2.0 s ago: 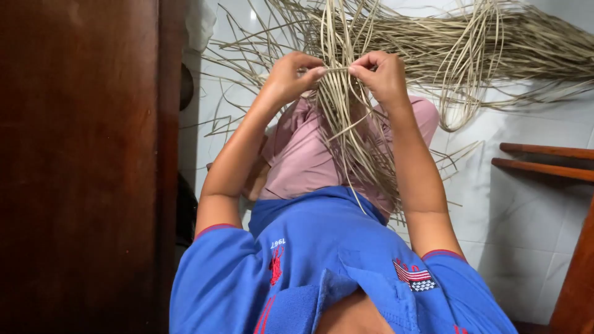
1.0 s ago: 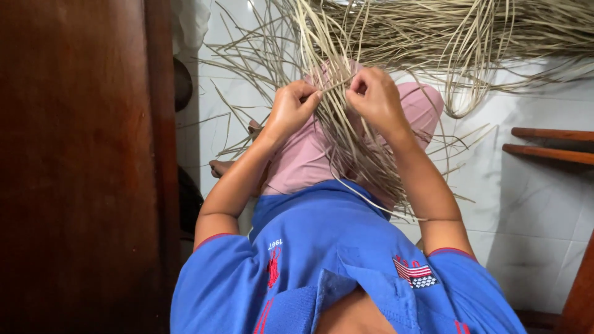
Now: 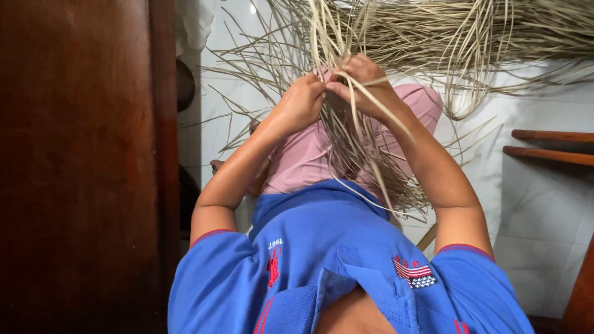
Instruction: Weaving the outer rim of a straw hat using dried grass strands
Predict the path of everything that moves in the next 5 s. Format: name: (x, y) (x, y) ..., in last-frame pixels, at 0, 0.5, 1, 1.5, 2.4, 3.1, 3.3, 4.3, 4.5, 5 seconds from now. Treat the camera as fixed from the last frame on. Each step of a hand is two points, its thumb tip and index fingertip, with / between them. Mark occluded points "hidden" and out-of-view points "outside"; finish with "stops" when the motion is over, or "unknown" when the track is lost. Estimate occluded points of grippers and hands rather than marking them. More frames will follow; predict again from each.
partly woven straw piece with long loose ends: (340, 96) (344, 96) (341, 102) (346, 102) stops
left hand: (320, 94)/(324, 94) (323, 90)/(326, 93) (326, 87)/(327, 90) (324, 93)/(331, 88) (331, 90)/(334, 88) (334, 92)/(340, 89) (337, 94)/(346, 84) (352, 92)/(348, 96) (359, 87)/(354, 96) (345, 86)/(353, 83)
right hand: (330, 84)/(334, 82) (337, 80)/(336, 44) (333, 84)/(330, 88) (333, 89)/(338, 89) (335, 83)/(343, 80) (348, 88)/(346, 88) (350, 83)/(351, 73) (359, 75)/(361, 78) (359, 69)/(365, 66) (355, 113)/(354, 111)

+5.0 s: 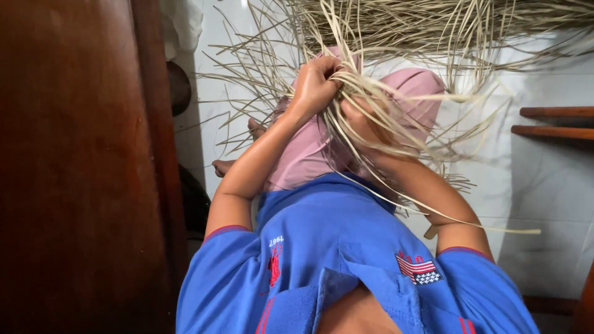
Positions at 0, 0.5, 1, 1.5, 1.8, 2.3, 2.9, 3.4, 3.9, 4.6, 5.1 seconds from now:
partly woven straw piece with long loose ends: (343, 95) (347, 96) (338, 97) (336, 97) (329, 98) (338, 101) (359, 108) (357, 119) stops
single dried grass strand: hidden hidden hidden hidden hidden hidden hidden (479, 44) (500, 64) (488, 74) (380, 82)
left hand: (338, 79)/(345, 75) (346, 95)/(352, 87) (341, 59)/(342, 73) (356, 85)/(352, 86) (308, 13)/(311, 21) (324, 92)/(322, 95) (322, 89)/(320, 84) (259, 79)/(264, 73) (385, 80)/(397, 71) (356, 70)/(352, 68) (376, 91)/(370, 88)
right hand: (351, 106)/(350, 103) (364, 87)/(381, 100) (354, 105)/(342, 115) (335, 107)/(336, 86) (336, 108)/(335, 119) (312, 133)/(337, 139) (456, 136)/(462, 141) (468, 55)/(465, 57) (495, 78)/(490, 86) outside (389, 89)/(381, 86)

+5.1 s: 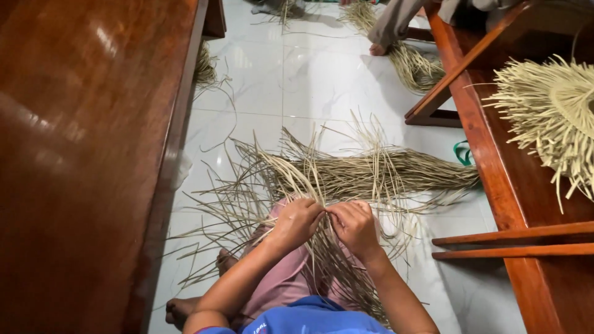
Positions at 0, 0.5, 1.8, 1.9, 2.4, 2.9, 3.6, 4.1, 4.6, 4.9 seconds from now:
single dried grass strand: (325, 209) (324, 210) (438, 204) (431, 207) (340, 193) (313, 184) (321, 202) (311, 203) (315, 198) (325, 203)
left hand: (323, 214)/(319, 213) (322, 216)/(322, 215) (183, 215)/(191, 217) (274, 192)/(282, 181) (317, 206)/(324, 204) (286, 186)/(288, 184) (311, 198)/(314, 196) (285, 189)/(288, 187) (281, 192)/(288, 187) (301, 207)/(306, 203)
right hand: (331, 212)/(326, 210) (326, 209)/(326, 207) (426, 192)/(423, 189) (401, 179)/(393, 179) (364, 176)/(364, 179) (339, 188)/(340, 190) (323, 208)/(326, 207) (326, 211)/(329, 212) (338, 203)/(340, 204) (340, 201)/(342, 202)

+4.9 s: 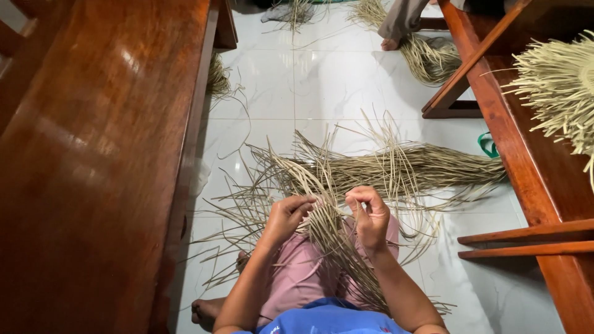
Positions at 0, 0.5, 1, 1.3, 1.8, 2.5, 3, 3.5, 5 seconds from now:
partly woven straw piece with long loose ends: (323, 223) (323, 223) (323, 223) (323, 223) (323, 223) (323, 223) (302, 221) (300, 221) (302, 227)
single dried grass strand: (331, 199) (328, 200) (332, 202) (330, 205) (333, 202) (304, 214) (306, 220) (304, 221) hidden
left hand: (308, 204)/(313, 200) (304, 204)/(309, 197) (306, 219)/(311, 212) (306, 219)/(310, 216) (220, 235)/(225, 234) (291, 212)/(289, 212) (300, 226)/(297, 224) (297, 219)/(295, 218) (297, 230)/(299, 229)
right hand: (347, 197)/(348, 197) (351, 194)/(353, 194) (356, 190)/(359, 191) (354, 190)/(357, 191) (435, 174)/(437, 173) (319, 218)/(320, 215) (316, 218)/(318, 218) (312, 224)/(314, 223) (315, 229)/(321, 231)

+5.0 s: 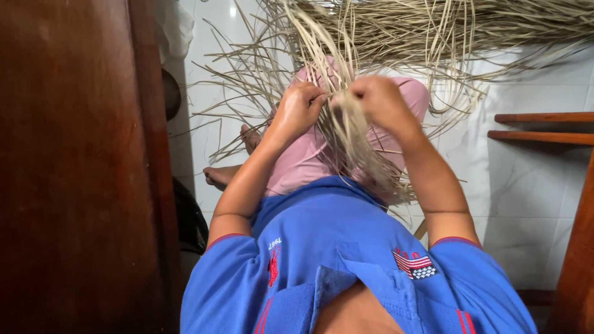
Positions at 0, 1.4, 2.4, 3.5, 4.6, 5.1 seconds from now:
partly woven straw piece with long loose ends: (334, 109) (338, 115) (337, 116) (333, 116) (335, 124) (339, 123)
left hand: (323, 99)/(326, 98) (333, 88)/(331, 87) (335, 84)/(337, 77) (337, 83)/(339, 74) (333, 89)/(339, 87) (338, 89)/(343, 74)
right hand: (348, 97)/(356, 100) (344, 65)/(346, 59) (343, 78)/(344, 74) (340, 77)/(343, 64) (344, 83)/(350, 75) (346, 72)/(346, 69)

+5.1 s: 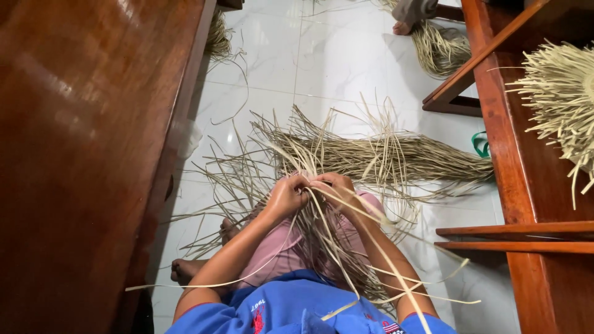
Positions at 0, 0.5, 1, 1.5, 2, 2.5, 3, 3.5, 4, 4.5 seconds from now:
partly woven straw piece with long loose ends: (314, 199) (314, 199) (315, 198) (316, 197) (315, 197) (312, 198) (314, 207) (310, 206) (301, 209) (303, 210)
left hand: (308, 195)/(311, 186) (308, 194)/(310, 190) (310, 199)/(314, 193) (317, 190)/(317, 185) (314, 189)/(316, 188) (313, 188)/(313, 186) (319, 194)/(312, 194) (316, 192)/(311, 190) (270, 156)/(272, 156) (289, 198)/(287, 201)
right hand: (313, 183)/(314, 182) (313, 189)/(317, 187) (315, 184)/(317, 182) (323, 194)/(326, 189) (316, 205)/(319, 203) (294, 208)/(286, 205) (370, 206)/(360, 199) (314, 216)/(325, 196) (307, 221)/(312, 205) (315, 231)/(322, 210)

